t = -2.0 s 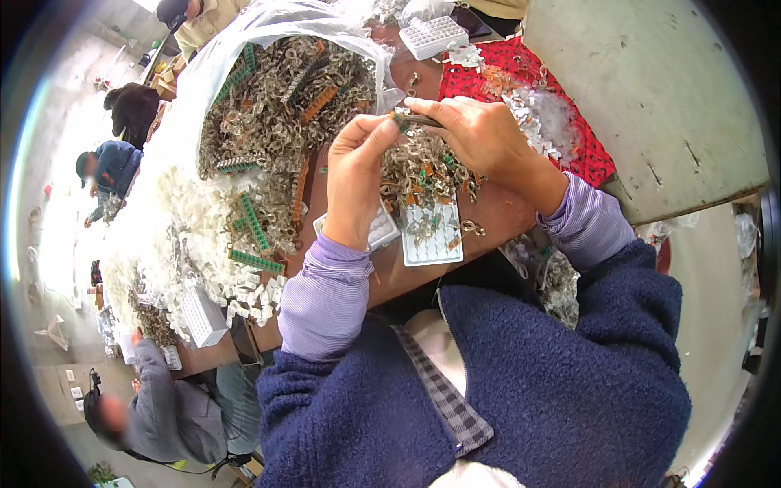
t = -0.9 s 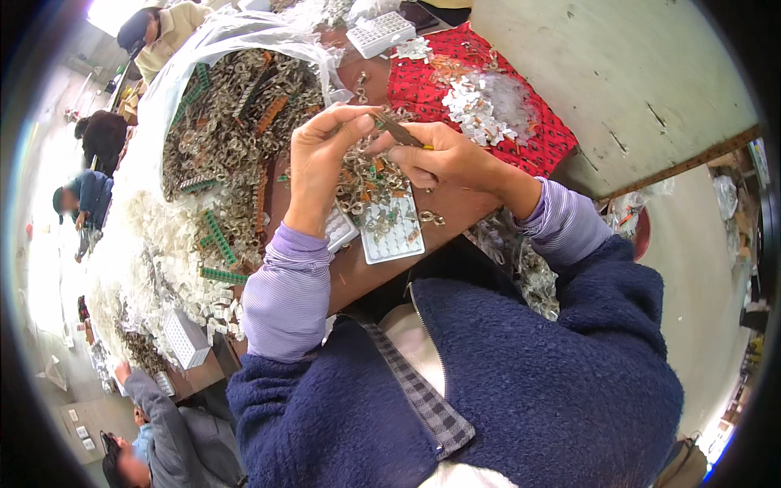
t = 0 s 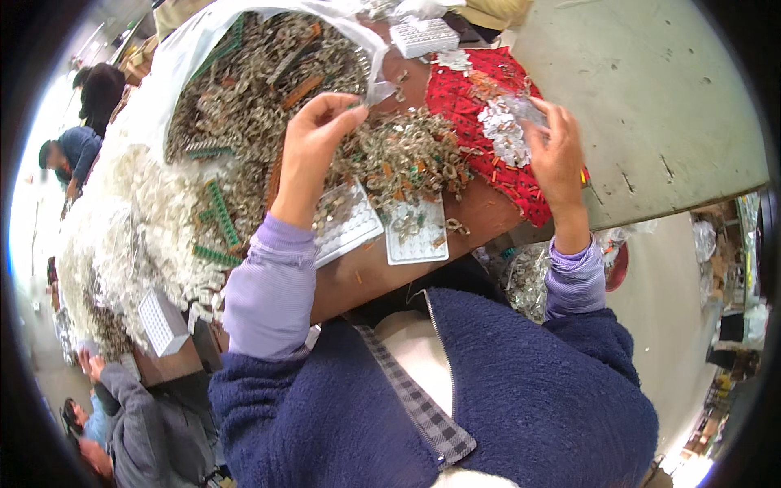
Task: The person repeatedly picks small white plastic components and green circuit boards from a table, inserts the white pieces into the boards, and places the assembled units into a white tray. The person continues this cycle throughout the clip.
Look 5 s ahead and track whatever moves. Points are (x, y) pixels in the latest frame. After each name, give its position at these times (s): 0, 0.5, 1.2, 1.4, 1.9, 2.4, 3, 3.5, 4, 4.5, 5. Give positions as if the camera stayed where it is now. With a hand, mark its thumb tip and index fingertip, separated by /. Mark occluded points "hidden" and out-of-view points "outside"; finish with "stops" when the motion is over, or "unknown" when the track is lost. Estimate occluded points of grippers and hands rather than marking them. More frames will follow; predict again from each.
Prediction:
metal clasp with green circuit board: (456, 226) (456, 226) (456, 226) (456, 226) (456, 226) (456, 226) (456, 226) (396, 226) (354, 265) (346, 272) (302, 278)
white plastic housing: hidden hidden hidden hidden hidden hidden hidden hidden hidden (245, 286) (292, 280)
left hand: (360, 110)/(357, 103) (331, 177)/(292, 118) (339, 265)/(312, 191) (343, 266)/(309, 194) (335, 202)/(308, 178) (321, 188)/(315, 177) (339, 158)/(336, 140) (381, 241)/(372, 206) (346, 266)/(345, 258) (255, 290)/(241, 282) (306, 284)/(293, 270)
right hand: (523, 125)/(535, 104) (404, 184)/(384, 112) (381, 152)/(364, 107) (410, 225)/(394, 205) (424, 149)/(419, 122) (428, 218)/(420, 219) (461, 215)/(455, 191) (416, 228)/(415, 223) (364, 271)/(361, 265) (356, 267)/(352, 263) (310, 272)/(303, 271)

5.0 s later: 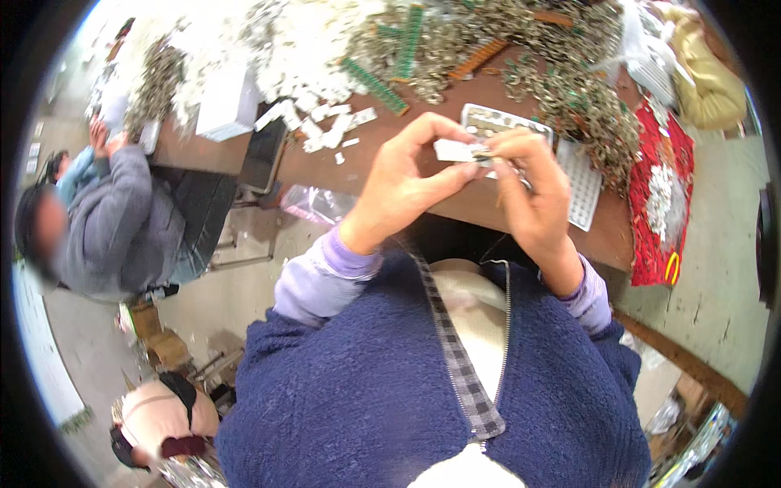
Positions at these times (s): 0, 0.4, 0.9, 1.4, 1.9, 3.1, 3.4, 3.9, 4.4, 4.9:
metal clasp with green circuit board: (486, 157) (491, 159) (488, 185) (519, 198) (516, 197) (512, 216) (495, 200) (474, 167) (502, 181) (455, 166)
white plastic housing: (456, 151) (468, 135) (481, 161) (510, 176) (503, 177) (512, 196) (493, 183) (476, 154) (505, 176) (449, 141)
left hand: (469, 166)/(466, 143) (461, 152)/(461, 132) (477, 187)/(474, 160) (506, 192)/(500, 179) (506, 188)/(507, 168) (499, 200)/(500, 195) (479, 185)/(487, 178) (460, 162)/(470, 153) (494, 192)/(497, 166) (438, 158)/(452, 154)
right hand: (491, 159)/(491, 153) (503, 164)/(500, 167) (497, 189)/(498, 192) (522, 211)/(529, 206) (524, 207)/(534, 205) (515, 222)/(528, 213) (513, 204)/(520, 191) (527, 160)/(528, 155) (516, 191)/(521, 186) (488, 161)/(487, 141)

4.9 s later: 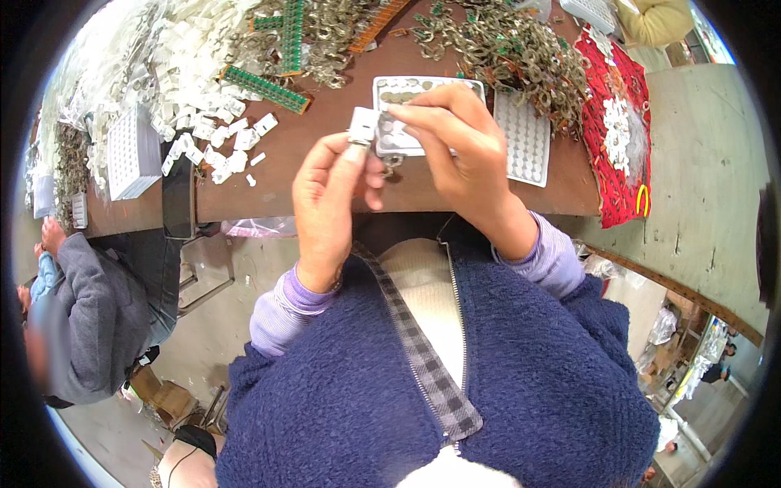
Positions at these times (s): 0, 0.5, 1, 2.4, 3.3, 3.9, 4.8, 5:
metal clasp with green circuit board: (376, 154) (395, 158) (478, 178) (557, 177) (565, 191) hidden hidden hidden
white plastic housing: (362, 127) (400, 140) (480, 157) (559, 161) (573, 173) (580, 180) (550, 183) (527, 181)
left hand: (354, 150)/(370, 140) (401, 169)/(396, 142) (475, 172)/(479, 159) (559, 160)/(558, 152) (575, 169)/(576, 168) (575, 174)/(576, 172) (545, 192)/(544, 185) (521, 188)/(525, 173)
right hand: (413, 140)/(406, 118) (413, 152)/(417, 143) (515, 171)/(525, 152) (609, 187)/(616, 176) (617, 177)/(619, 180) (588, 193)/(596, 195) (554, 196)/(562, 194) (525, 195)/(540, 184)

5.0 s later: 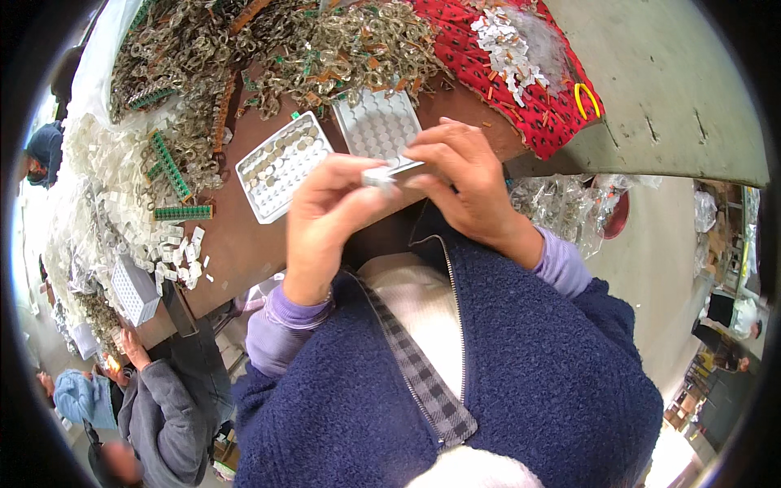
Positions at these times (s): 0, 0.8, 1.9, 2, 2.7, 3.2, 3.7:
white plastic housing: (379, 178) (337, 180) (311, 177) hidden hidden hidden hidden
metal clasp with green circuit board: hidden (406, 81) (326, 176) (329, 173) (255, 241) (292, 198) (314, 210)
white plastic housing: hidden hidden hidden hidden (229, 202) (266, 189) (302, 195)
left hand: (372, 191)/(375, 171) (339, 152)/(357, 123) (303, 189)/(295, 172) (270, 195)/(263, 181) (231, 215)/(222, 208) (281, 204)/(268, 198) (319, 214)/(291, 205)
right hand: (408, 184)/(413, 165) (402, 92)/(409, 78) (331, 173)/(323, 172) (339, 167)/(332, 166) (285, 235)/(276, 229) (313, 197)/(316, 194) (337, 219)/(337, 212)

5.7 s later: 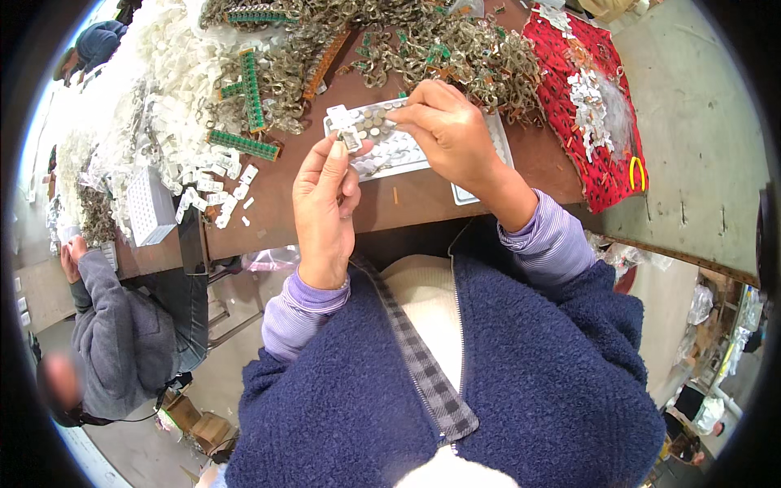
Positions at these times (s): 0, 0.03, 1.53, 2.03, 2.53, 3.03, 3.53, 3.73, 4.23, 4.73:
metal clasp with green circuit board: (347, 142) (346, 142) (386, 183) (379, 176) (384, 181) (381, 187) (412, 191) (425, 193) (458, 198) hidden
white plastic housing: (344, 128) (343, 129) (382, 138) (368, 134) (365, 146) hidden hidden hidden (469, 168) (514, 167)
left hand: (340, 145)/(349, 131) (337, 145)/(347, 131) (376, 163)/(383, 153) (373, 159)/(367, 146) (370, 157)/(367, 140) (361, 155)/(363, 139) (408, 170)/(413, 162) (414, 173)/(419, 167) (456, 172)/(464, 165) (506, 165)/(509, 161)
right hand: (409, 125)/(399, 118) (405, 128)/(394, 121) (427, 131)/(417, 116) (414, 115)/(408, 104) (422, 126)/(425, 122) (378, 166)/(385, 154) (421, 189)/(420, 175) (436, 197)/(420, 171) (483, 163)/(493, 158) (513, 183)/(530, 177)

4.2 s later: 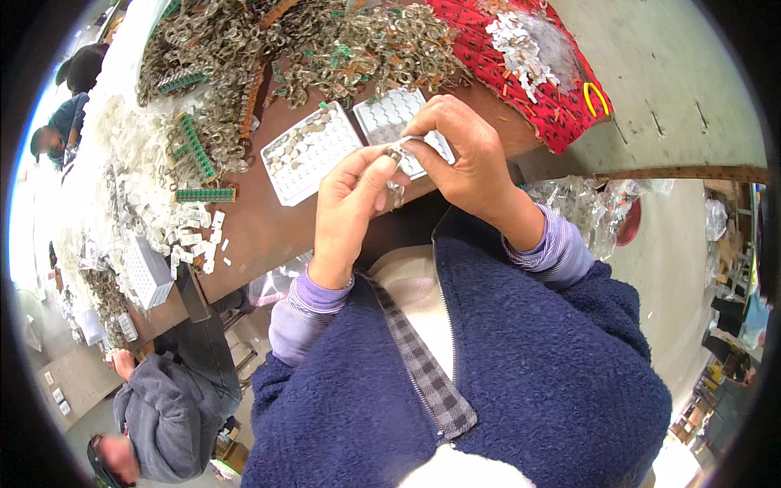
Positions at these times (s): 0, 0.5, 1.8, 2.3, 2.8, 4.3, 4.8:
metal clasp with green circuit board: (395, 183) hidden hidden (421, 174) hidden hidden hidden
white plastic housing: (397, 151) (445, 134) (459, 139) (422, 143) (418, 125) (218, 194) hidden
left hand: (385, 159)/(395, 149) (436, 135)/(442, 130) (448, 142)/(456, 125) (420, 154)/(422, 142) (399, 113)/(417, 116) (235, 167)/(228, 166) (224, 242)/(212, 240)
right hand: (408, 142)/(414, 132) (450, 151)/(460, 139) (477, 134)/(475, 130) (441, 150)/(444, 145) (448, 109)/(458, 90) (412, 33)/(410, 26) (414, 10)/(397, 6)

